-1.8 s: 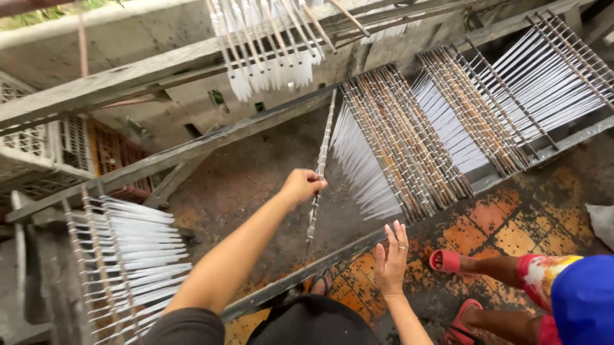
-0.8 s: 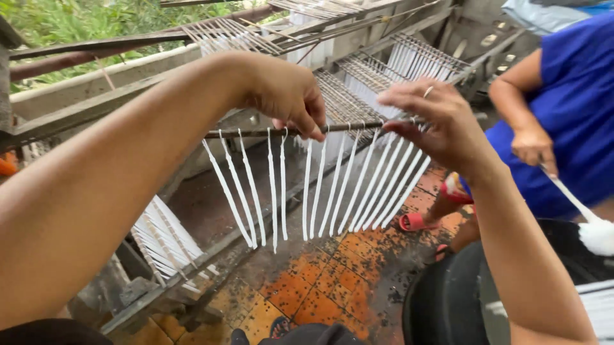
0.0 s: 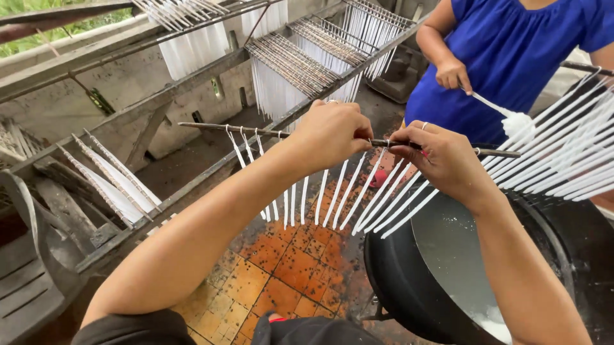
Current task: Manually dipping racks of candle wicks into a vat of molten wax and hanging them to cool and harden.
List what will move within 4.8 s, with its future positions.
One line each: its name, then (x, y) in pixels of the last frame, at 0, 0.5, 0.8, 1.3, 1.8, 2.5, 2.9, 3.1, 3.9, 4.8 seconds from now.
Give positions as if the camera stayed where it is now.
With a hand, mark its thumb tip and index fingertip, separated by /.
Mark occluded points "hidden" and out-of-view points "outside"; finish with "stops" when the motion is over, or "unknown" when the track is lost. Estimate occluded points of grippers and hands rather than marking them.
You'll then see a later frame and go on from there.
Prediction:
wooden rod with hanging white candle wicks: (350, 149) (317, 157) (293, 159) (292, 180) (324, 211) (487, 264) outside outside outside (493, 250)
left hand: (368, 146)/(365, 144) (310, 158)/(313, 142) (259, 150)/(264, 139) (254, 173)/(262, 162) (324, 218)/(328, 206) (481, 267)/(473, 259) outside outside (607, 211)/(605, 209) (483, 250)/(479, 246)
right hand: (392, 147)/(389, 140) (372, 163)/(371, 153) (354, 173)/(357, 163) (349, 200)/(355, 186) (376, 243)/(382, 227) (566, 306)/(567, 289) outside outside (572, 313)/(575, 317) (539, 315)/(541, 315)

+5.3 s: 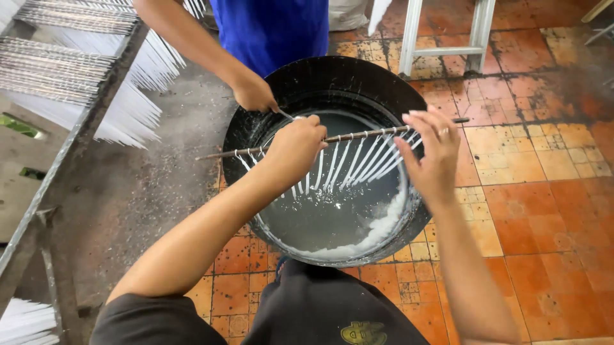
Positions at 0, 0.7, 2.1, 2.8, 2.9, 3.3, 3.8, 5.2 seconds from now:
wooden rod with hanging white candle wicks: (334, 142) (332, 137) (325, 160) (335, 178) (336, 182) (330, 151) (327, 135) (329, 197)
left hand: (322, 146)/(317, 141) (315, 136)/(312, 128) (313, 162)/(307, 151) (317, 181)/(314, 176) (318, 185)/(315, 180) (321, 153)/(316, 152) (313, 138)/(311, 141) (307, 203)/(316, 201)
right hand: (396, 136)/(405, 120) (394, 135)/(396, 120) (353, 157)/(352, 151) (399, 176)/(399, 163) (405, 199)/(401, 203) (345, 237)/(351, 246) (342, 228)/(352, 240) (342, 225)/(352, 237)

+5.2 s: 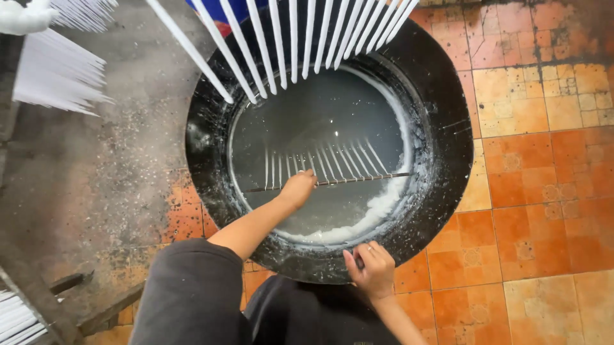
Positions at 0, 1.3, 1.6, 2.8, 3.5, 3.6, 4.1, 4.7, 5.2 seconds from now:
wooden rod with hanging white candle wicks: (324, 182) (432, 329) (411, 339) (428, 289) (421, 304) (417, 306) (407, 292) (406, 295) outside
left hand: (300, 189)/(309, 186) outside outside outside (250, 330)/(222, 324) (247, 329)/(218, 322) (248, 287)/(220, 283) (247, 300)/(217, 293) outside
right hand: (346, 249)/(357, 261) (508, 277)/(518, 270) (486, 288)/(492, 275) (494, 300)/(496, 298) (501, 294)/(505, 289) (503, 297)/(505, 289) (485, 293)/(490, 288) (481, 298)/(484, 295) (476, 317)/(475, 304)

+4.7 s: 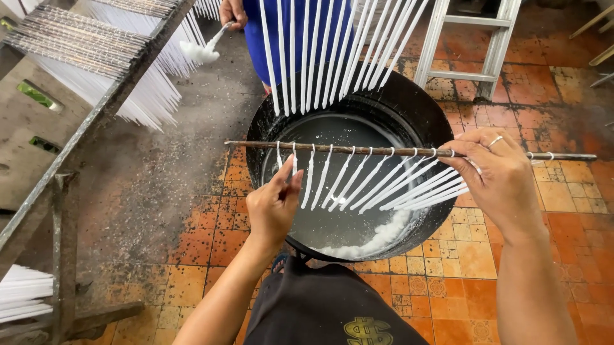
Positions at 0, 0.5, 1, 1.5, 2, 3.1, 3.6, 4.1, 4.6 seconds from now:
wooden rod with hanging white candle wicks: (403, 155) (409, 161) (400, 160) (397, 156) (394, 156) (386, 166) (377, 173) (357, 188) (349, 142)
left hand: (300, 179)/(288, 160) (383, 166)/(380, 140) (382, 162)/(375, 154) (378, 156)/(372, 153) (374, 155)/(368, 153) (373, 170)/(363, 162) (368, 176)/(361, 170) (352, 191)/(348, 186) (346, 142)/(340, 140)
right hand: (445, 157)/(445, 149) (442, 163)/(440, 154) (437, 164)/(436, 154) (461, 166)/(459, 150) (486, 168)/(481, 150) (473, 173)/(467, 163) (442, 224)/(439, 237) (364, 244)/(371, 249) (368, 241)/(372, 246)

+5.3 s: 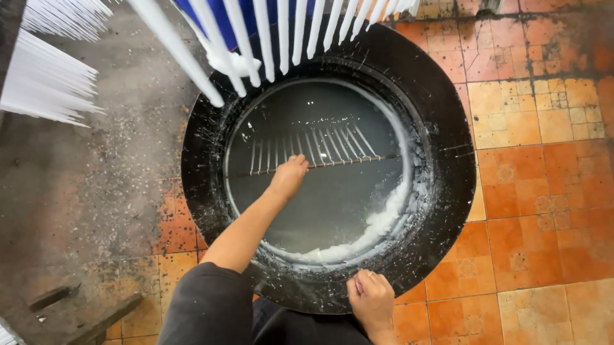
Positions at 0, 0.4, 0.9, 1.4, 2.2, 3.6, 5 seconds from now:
wooden rod with hanging white candle wicks: (315, 164) (312, 178) (319, 197) (333, 201) (387, 273) outside (313, 166)
left hand: (304, 168)/(301, 171) (296, 187)/(303, 184) (305, 203)/(309, 201) (316, 206)/(318, 206) (357, 277)/(347, 264) outside/(366, 334) (301, 170)/(298, 169)
right hand: (359, 277)/(362, 294) (358, 271)/(360, 289) (357, 273)/(360, 290) (357, 284)/(364, 299) (573, 312)/(588, 311) outside (372, 279)/(372, 279)

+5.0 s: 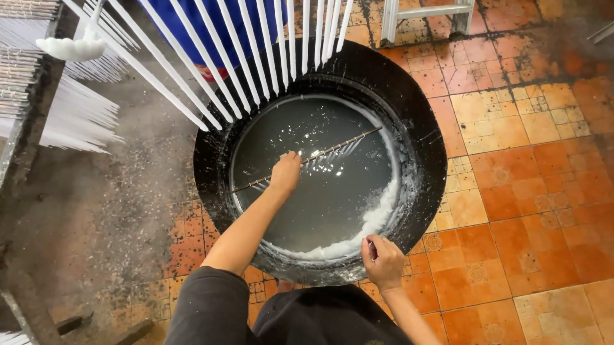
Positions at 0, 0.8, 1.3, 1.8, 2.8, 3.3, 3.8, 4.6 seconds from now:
wooden rod with hanging white candle wicks: (309, 160) (338, 126) (352, 169) (333, 214) (356, 197) (353, 207) (323, 223) (326, 227)
left hand: (299, 165)/(296, 164) (317, 127)/(308, 123) (322, 152)/(326, 150) (240, 242)/(235, 211) (338, 198)/(329, 195) (337, 212)/(329, 203) (325, 227)/(321, 220) (326, 232)/(322, 225)
right hand: (364, 240)/(365, 242) (370, 233)/(372, 225) (399, 188)/(401, 160) (410, 194)/(409, 177) (397, 199)/(398, 186) (392, 238)/(404, 210) (339, 262)/(358, 269) (344, 253)/(358, 268)

